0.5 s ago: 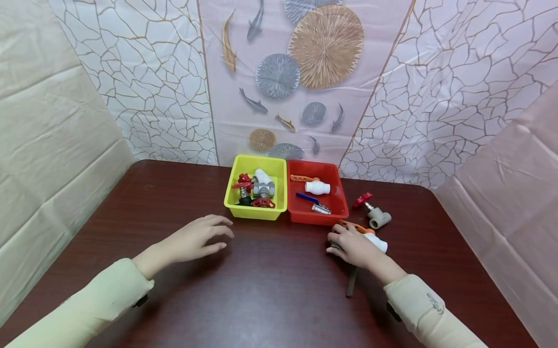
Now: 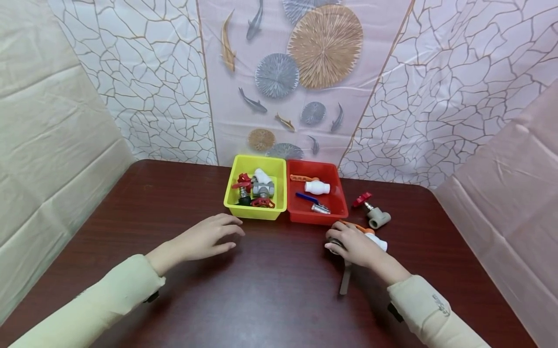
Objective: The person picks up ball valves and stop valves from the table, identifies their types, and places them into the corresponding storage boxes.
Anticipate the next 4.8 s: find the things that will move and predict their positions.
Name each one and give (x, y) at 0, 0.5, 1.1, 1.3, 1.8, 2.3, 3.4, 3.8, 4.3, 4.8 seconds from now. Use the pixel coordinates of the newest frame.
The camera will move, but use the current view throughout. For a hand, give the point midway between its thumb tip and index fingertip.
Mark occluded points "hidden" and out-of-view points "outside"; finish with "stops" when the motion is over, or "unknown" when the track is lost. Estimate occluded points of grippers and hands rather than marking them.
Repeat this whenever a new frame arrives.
metal ball valve with long gray lever: (338, 247) (335, 247) (334, 245) (334, 245) (333, 234) (330, 215) (323, 176) (323, 179) (323, 183) (320, 187)
left hand: (246, 238) (278, 215) (297, 194) stops
right hand: (330, 242) (326, 242) (325, 239) (324, 241) (325, 231) (324, 212) (320, 166) (321, 172) (320, 180) (319, 183)

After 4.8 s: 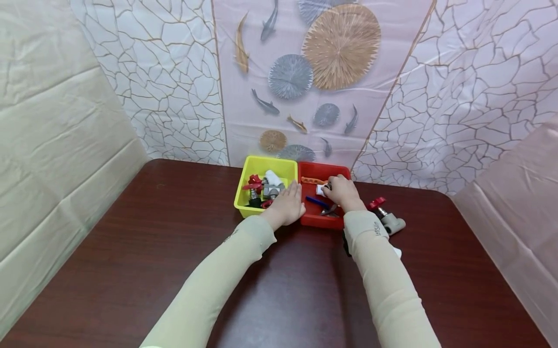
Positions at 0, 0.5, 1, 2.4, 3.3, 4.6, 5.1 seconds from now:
metal ball valve with long gray lever: (332, 190) (328, 201) (324, 203) (324, 203) (327, 199) (332, 201) (332, 201)
right hand: (331, 186) (331, 191) (330, 192) (327, 193) (330, 195) (361, 202) (397, 212)

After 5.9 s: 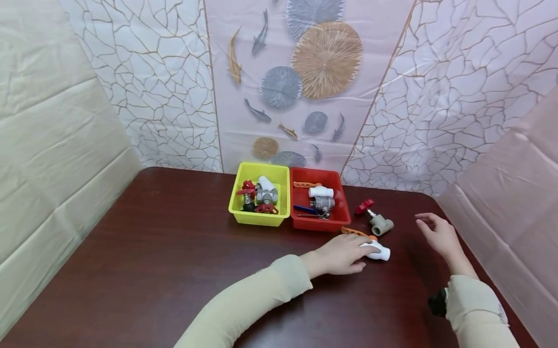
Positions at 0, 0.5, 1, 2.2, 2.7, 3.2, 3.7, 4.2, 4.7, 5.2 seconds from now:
white ball valve with orange lever: (375, 249) (375, 249) (374, 250) (366, 264) (359, 257) (351, 263) (343, 263) (340, 256) (332, 235) (315, 212)
left hand: (376, 255) (389, 258) (391, 266) (374, 267) (367, 264) (362, 267) (354, 268) (346, 261) (337, 242) (320, 220)
right hand: (421, 217) (432, 222) (433, 219) (428, 220) (417, 218) (400, 216) (370, 210) (361, 205) (357, 204) (349, 201)

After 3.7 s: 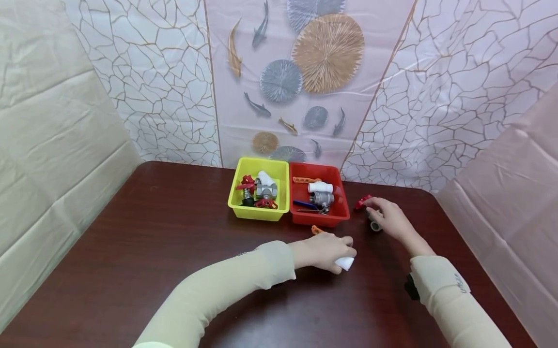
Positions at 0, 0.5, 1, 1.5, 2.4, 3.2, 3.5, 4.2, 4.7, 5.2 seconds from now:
white ball valve with orange lever: (342, 258) (339, 251) (331, 230) (315, 207) (311, 197) (313, 191) stops
left hand: (352, 264) (345, 256) (337, 238) (319, 216) (317, 201) (320, 195) (317, 194) (318, 195) (314, 204) (316, 200)
right hand: (370, 206) (361, 201) (356, 201) (349, 197) stops

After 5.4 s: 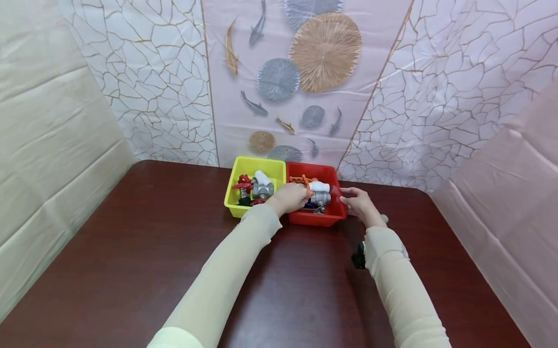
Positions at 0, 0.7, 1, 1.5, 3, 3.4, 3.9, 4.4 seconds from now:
gray stop valve with red handwheel: (384, 218) (384, 218) (384, 218) (384, 218) (372, 212) (369, 210) (367, 209) (368, 205)
left hand: (311, 200) (309, 201) (306, 199) (291, 199) (258, 215) (250, 216) (242, 218) (240, 218)
right hand: (345, 192) (345, 193) (348, 192) (356, 192) (368, 210) stops

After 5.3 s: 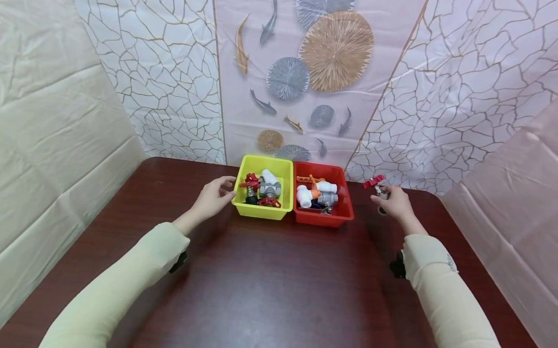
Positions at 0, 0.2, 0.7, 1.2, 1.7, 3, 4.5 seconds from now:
gray stop valve with red handwheel: (380, 192) (377, 191) (363, 183) (338, 179) (316, 178) (270, 172) (271, 179)
right hand: (380, 193) (376, 191) (362, 186) (338, 183) (317, 182) (274, 176) (275, 183)

